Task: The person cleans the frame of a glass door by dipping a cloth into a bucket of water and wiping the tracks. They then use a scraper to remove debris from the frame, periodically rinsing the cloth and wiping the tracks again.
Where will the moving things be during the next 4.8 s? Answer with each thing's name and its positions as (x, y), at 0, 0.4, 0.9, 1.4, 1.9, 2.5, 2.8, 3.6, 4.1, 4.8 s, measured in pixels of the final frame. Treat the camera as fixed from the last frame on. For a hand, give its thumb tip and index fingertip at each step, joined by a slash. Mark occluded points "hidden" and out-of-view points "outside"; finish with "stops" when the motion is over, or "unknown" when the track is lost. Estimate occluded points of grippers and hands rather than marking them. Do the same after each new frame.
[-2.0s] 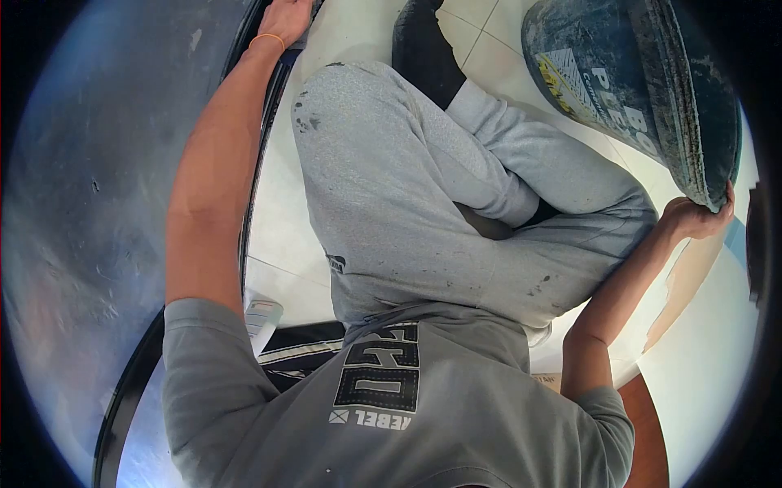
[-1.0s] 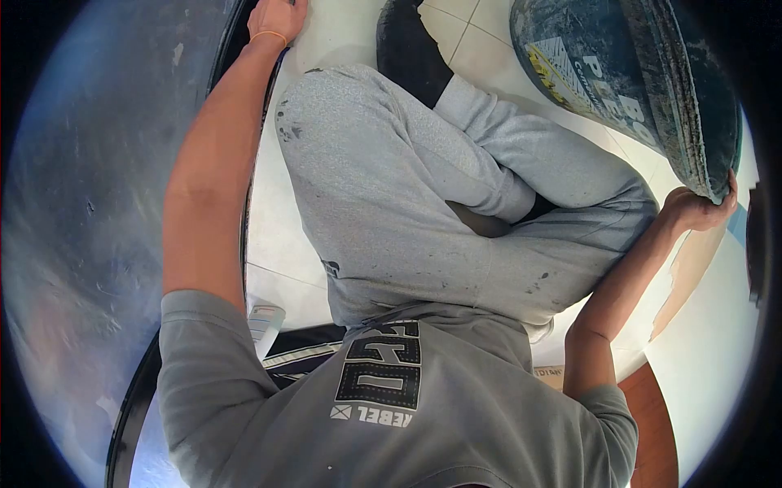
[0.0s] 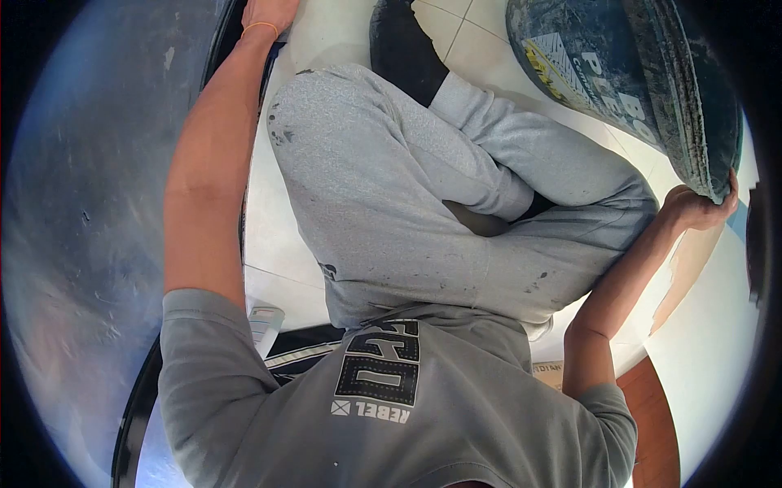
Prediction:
gray, red and blue cloth: (282, 35) (280, 31) (282, 35) (251, 125) (240, 226) (257, 127) (240, 204) (249, 226) (247, 280) hidden
dark green plastic bucket: (631, 71) (631, 71) (626, 68) (616, 61) (623, 60) (621, 54) (621, 61) (619, 57) (624, 59) (696, 64)
left hand: outside (296, 3)/outside (281, 8)/outside (244, 131)/(252, 108) (238, 242)/(239, 219) (249, 124)/(248, 113) (239, 206)/(236, 196) (238, 222)/(237, 214) (239, 279)/(239, 273) unknown

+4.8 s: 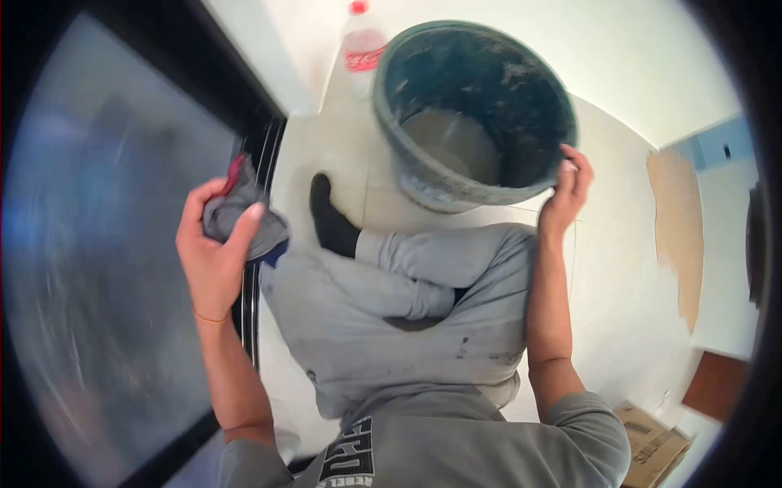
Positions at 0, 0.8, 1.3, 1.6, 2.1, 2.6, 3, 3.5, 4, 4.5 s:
gray, red and blue cloth: (244, 217) hidden hidden hidden hidden hidden hidden (491, 128) (491, 118) (456, 8)
dark green plastic bucket: (472, 117) (567, 135) (579, 154) (578, 159) (579, 162) (584, 174) (582, 174) (550, 123) (506, 111) (476, 124)
left hand: (255, 212)/(236, 190) (434, 126)/(442, 115) (447, 118)/(451, 107) (458, 117)/(460, 106) (469, 118)/(471, 111) (477, 120)/(481, 115) (480, 122)/(485, 119) (496, 137)/(488, 131) (499, 117)/(484, 120) (469, 0)/outside
right hand: (564, 163)/(563, 148) (560, 173)/(576, 159) (568, 177)/(584, 164) (570, 176)/(583, 165) (569, 178)/(583, 167) (574, 185)/(586, 174) (572, 184)/(585, 173) (556, 173)/(572, 160) (557, 170)/(565, 153) (567, 168)/(566, 149)

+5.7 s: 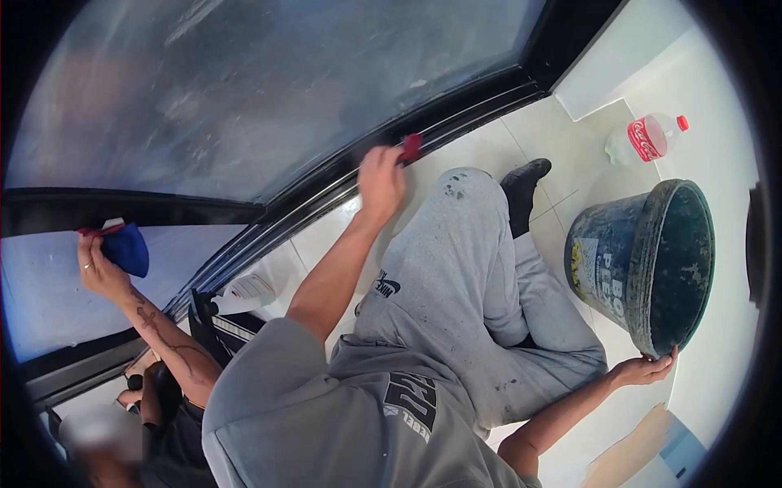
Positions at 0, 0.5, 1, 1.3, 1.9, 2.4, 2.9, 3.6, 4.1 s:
gray, red and blue cloth: (408, 149) (424, 135) (284, 215) (380, 158) (307, 210) (355, 159) (343, 191) (384, 158) (366, 168)
left hand: (400, 166)/(401, 151) (413, 145)/(418, 139) (280, 221)/(278, 213) (380, 156)/(380, 144) (305, 216)/(300, 215) (344, 173)/(337, 161) (334, 197)/(332, 190) (379, 164)/(373, 156) (369, 174)/(357, 169)

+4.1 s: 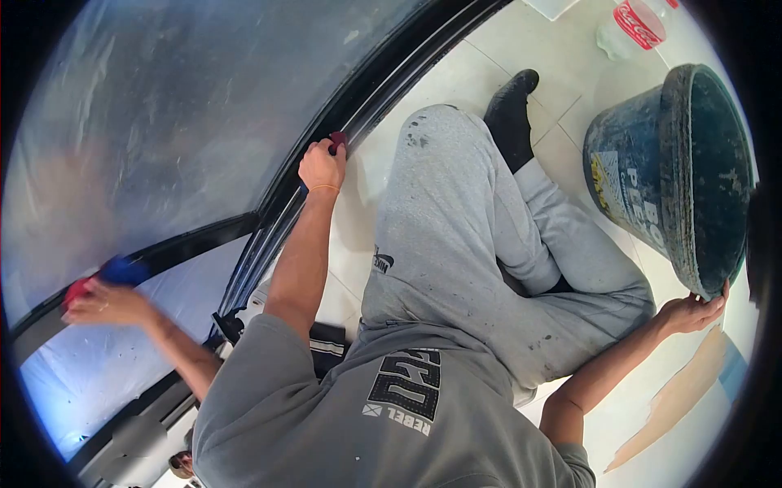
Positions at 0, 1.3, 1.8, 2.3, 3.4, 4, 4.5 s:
gray, red and blue cloth: (336, 142) (334, 139) (339, 137) (348, 125) (342, 133) (308, 191) (330, 173)
dark green plastic bucket: (672, 174) (652, 200) (649, 192) (650, 193) (648, 195) (647, 204) (648, 206)
left hand: (341, 146)/(329, 145) (344, 139)/(324, 138) (347, 137)/(328, 144) (357, 127)/(342, 126) (350, 133)/(339, 127) (329, 160)/(322, 153) (344, 140)/(339, 132)

